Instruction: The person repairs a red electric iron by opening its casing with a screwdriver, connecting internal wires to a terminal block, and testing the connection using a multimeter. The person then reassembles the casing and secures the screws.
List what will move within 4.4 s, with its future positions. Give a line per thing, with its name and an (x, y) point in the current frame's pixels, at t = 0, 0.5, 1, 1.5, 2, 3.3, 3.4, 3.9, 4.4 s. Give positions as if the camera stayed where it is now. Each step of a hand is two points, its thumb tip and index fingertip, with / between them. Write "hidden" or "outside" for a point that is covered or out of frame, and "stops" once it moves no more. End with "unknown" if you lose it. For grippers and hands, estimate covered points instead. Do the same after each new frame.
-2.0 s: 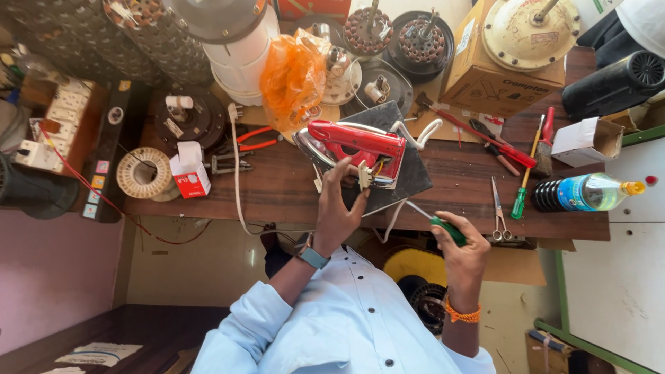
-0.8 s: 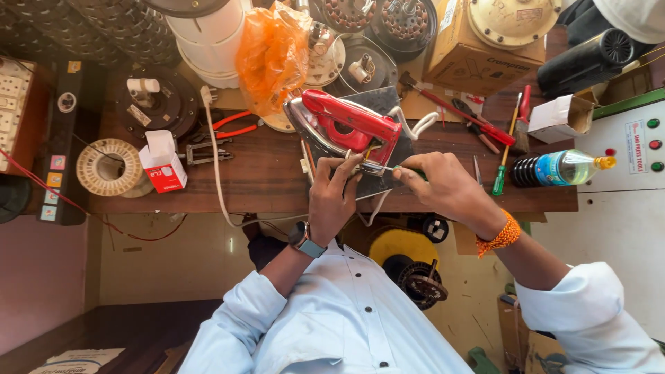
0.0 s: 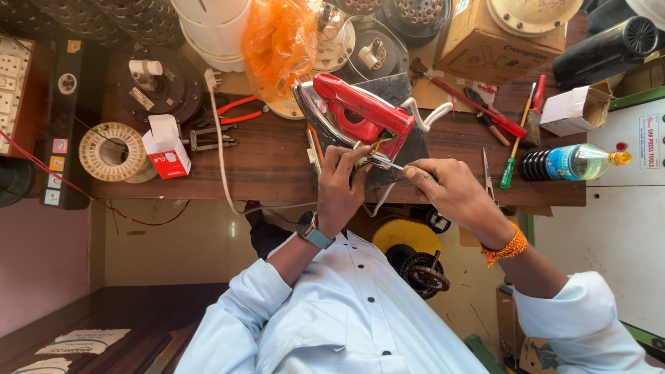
green-handled screwdriver: (409, 171) (402, 170) (398, 164) (406, 159) (402, 159) (409, 181) (407, 183) (395, 169) (397, 170)
right hand: (409, 172)/(406, 174) (409, 180)/(402, 161) (385, 177)/(411, 160) (395, 169)/(420, 160) (397, 163)/(422, 161) (402, 185)/(406, 169) (399, 184)/(402, 170) (395, 169)/(420, 181) (400, 171)/(413, 172)

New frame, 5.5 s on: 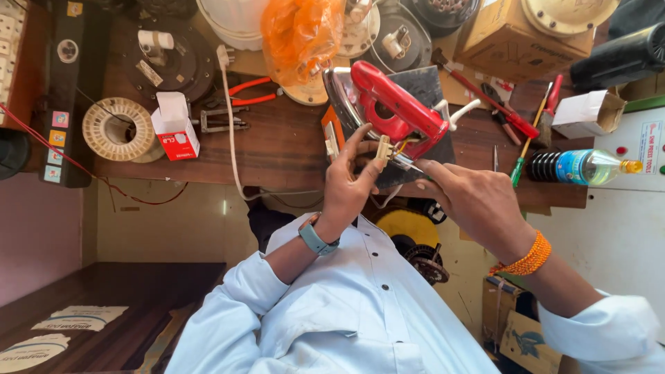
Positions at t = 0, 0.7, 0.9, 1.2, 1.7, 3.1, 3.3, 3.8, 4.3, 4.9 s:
green-handled screwdriver: (422, 171) (441, 189) (432, 185) (417, 189) (408, 180) (407, 190) (406, 189) (397, 180) (395, 179) (406, 179)
cream terminal block: (383, 151) (385, 159) (376, 150) (368, 129) (365, 132) (357, 144) (357, 143) (358, 143) (359, 143) (353, 143)
left hand: (380, 161)/(367, 125) (386, 166)/(379, 142) (385, 161)/(387, 143) (366, 138)/(373, 116) (362, 138)/(369, 127) (361, 156)/(365, 139) (360, 156)/(366, 138) (362, 156)/(367, 137) (363, 155)/(367, 136) (357, 153)/(360, 136)
right hand: (417, 187)/(419, 166) (427, 189)/(426, 179) (431, 184)/(421, 169) (402, 189)/(403, 170) (391, 177)/(394, 163) (389, 185)/(387, 169) (391, 183)/(384, 169) (400, 175)/(386, 165) (399, 176)/(378, 168) (390, 177)/(379, 157)

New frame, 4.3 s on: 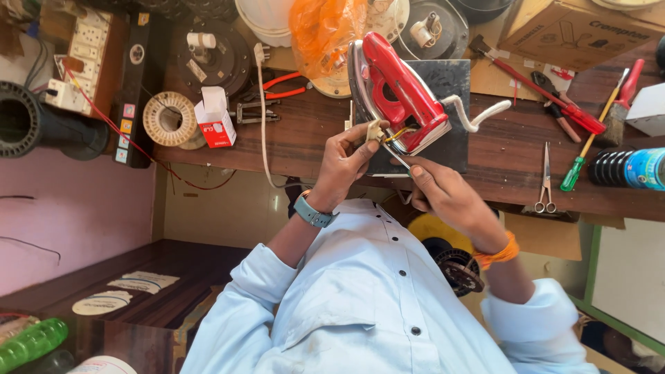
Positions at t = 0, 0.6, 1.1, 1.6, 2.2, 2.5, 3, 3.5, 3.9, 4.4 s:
green-handled screwdriver: (409, 168) (419, 168) (406, 158) (412, 163) (406, 164) (392, 198) (461, 177) (455, 174) stops
cream terminal block: (374, 131) (369, 131) (372, 136) (377, 140) (374, 140) (351, 139) (311, 127) (300, 128) stops
black and orange box: (421, 125) (421, 125) (420, 115) (418, 121) (416, 120) (402, 133) stops
left hand: (378, 144)/(386, 126) (373, 142)/(380, 126) (378, 146)/(386, 128) (381, 153)/(390, 132) (377, 151)/(388, 131) (350, 145)/(367, 134) (317, 129)/(316, 120) (267, 138)/(254, 129) (247, 139)/(244, 135) (186, 166)/(165, 157)
right hand: (415, 166)/(398, 159) (405, 167)/(394, 146) (411, 169)/(413, 144) (413, 166)/(438, 166) (404, 170)/(428, 160) (415, 192)/(424, 178) (464, 161)/(473, 158) (436, 207)/(433, 210) (371, 203)/(369, 200) (356, 213)/(355, 210)

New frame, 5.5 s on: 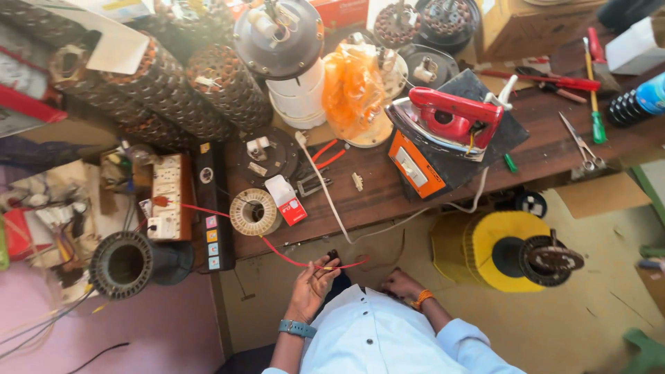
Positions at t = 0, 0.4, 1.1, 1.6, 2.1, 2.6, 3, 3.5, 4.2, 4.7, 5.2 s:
red test probe lead: (348, 266) (407, 252) (408, 227) (332, 211) (389, 211) (431, 223) (424, 225) (406, 215) (437, 224) (381, 199) (367, 201)
red test probe lead: hidden hidden hidden hidden (394, 214) (441, 216) (440, 214) (419, 215) (453, 222) (390, 198) (385, 194)
left hand: (310, 259)/(328, 256) (276, 269)/(292, 266) (362, 278)/(369, 249) (333, 231)/(343, 224) (403, 234)/(406, 227) (245, 176)/(229, 173) (209, 180)/(194, 188) (191, 185)/(190, 185) (350, 194)/(350, 165) (386, 212)/(395, 208) (373, 206)/(375, 209)
right hand: (378, 285)/(383, 291) (451, 234)/(452, 225) (458, 257)/(447, 242) (453, 279)/(437, 278) (411, 244)/(407, 242) (439, 239)/(442, 241) (427, 250)/(431, 248) (416, 240)/(419, 238) (444, 249)/(447, 248) (397, 225)/(399, 224) (393, 210)/(394, 209)

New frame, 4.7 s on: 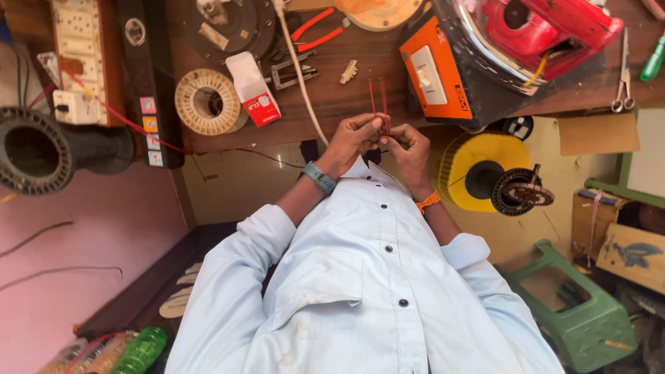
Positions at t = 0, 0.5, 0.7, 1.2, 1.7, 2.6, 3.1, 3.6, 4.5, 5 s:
red test probe lead: (373, 102) (353, 98) (353, 99) (352, 99) (351, 97) (415, 111) (470, 96) (466, 81) (456, 69) (378, 67)
red test probe lead: (384, 102) (377, 93) (375, 94) (365, 100) (362, 97) (509, 141) (534, 136) (498, 130) (490, 117) (487, 136)
left hand: (377, 120)/(387, 116) (360, 106)/(361, 110) (360, 106)/(360, 110) (357, 108)/(358, 113) (355, 106)/(357, 111) (391, 124)/(395, 121) (439, 107)/(442, 98) (434, 85)/(441, 72) (425, 76)/(428, 64) (355, 91)/(354, 83)
right hand: (384, 137)/(387, 136) (382, 115)/(383, 113) (378, 117)/(378, 118) (372, 120)/(373, 120) (370, 119)/(374, 121) (489, 178)/(485, 170) (514, 174)/(515, 168) (491, 169)/(492, 165) (473, 157)/(478, 153) (477, 158)/(479, 156)

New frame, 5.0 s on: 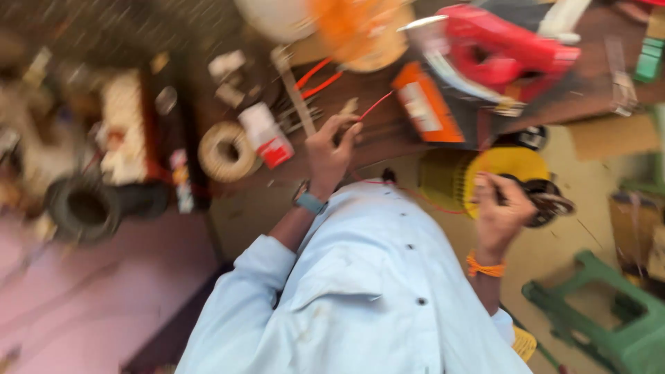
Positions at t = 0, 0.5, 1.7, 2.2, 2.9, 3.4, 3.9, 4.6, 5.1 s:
red test probe lead: (374, 106) (384, 112) (502, 168) (469, 158) (450, 169) (423, 164) (413, 153) (330, 126) (344, 132)
red test probe lead: (486, 156) (432, 150) (536, 195) (502, 179) (484, 181) (452, 180) (438, 170) (495, 139) (504, 143)
white plug with cord: (281, 57) (281, 57) (329, 104) (336, 105) (338, 113) stops
small red and white carton: (267, 136) (267, 136) (269, 169) stops
left hand: (356, 129)/(355, 122) (379, 141)/(387, 139) (314, 117)/(315, 112) (322, 122)/(316, 115) (334, 148)/(333, 145) (410, 184)/(421, 180) (415, 173)/(422, 170) (327, 144)/(330, 140) (342, 144)/(344, 143)
right hand: (480, 177)/(482, 175) (406, 168)/(414, 168) (478, 205)/(487, 208) (458, 196)/(468, 201) (445, 199)/(456, 203) (426, 204)/(435, 202) (416, 200)/(424, 198) (498, 172)/(493, 170) (500, 170)/(496, 172)

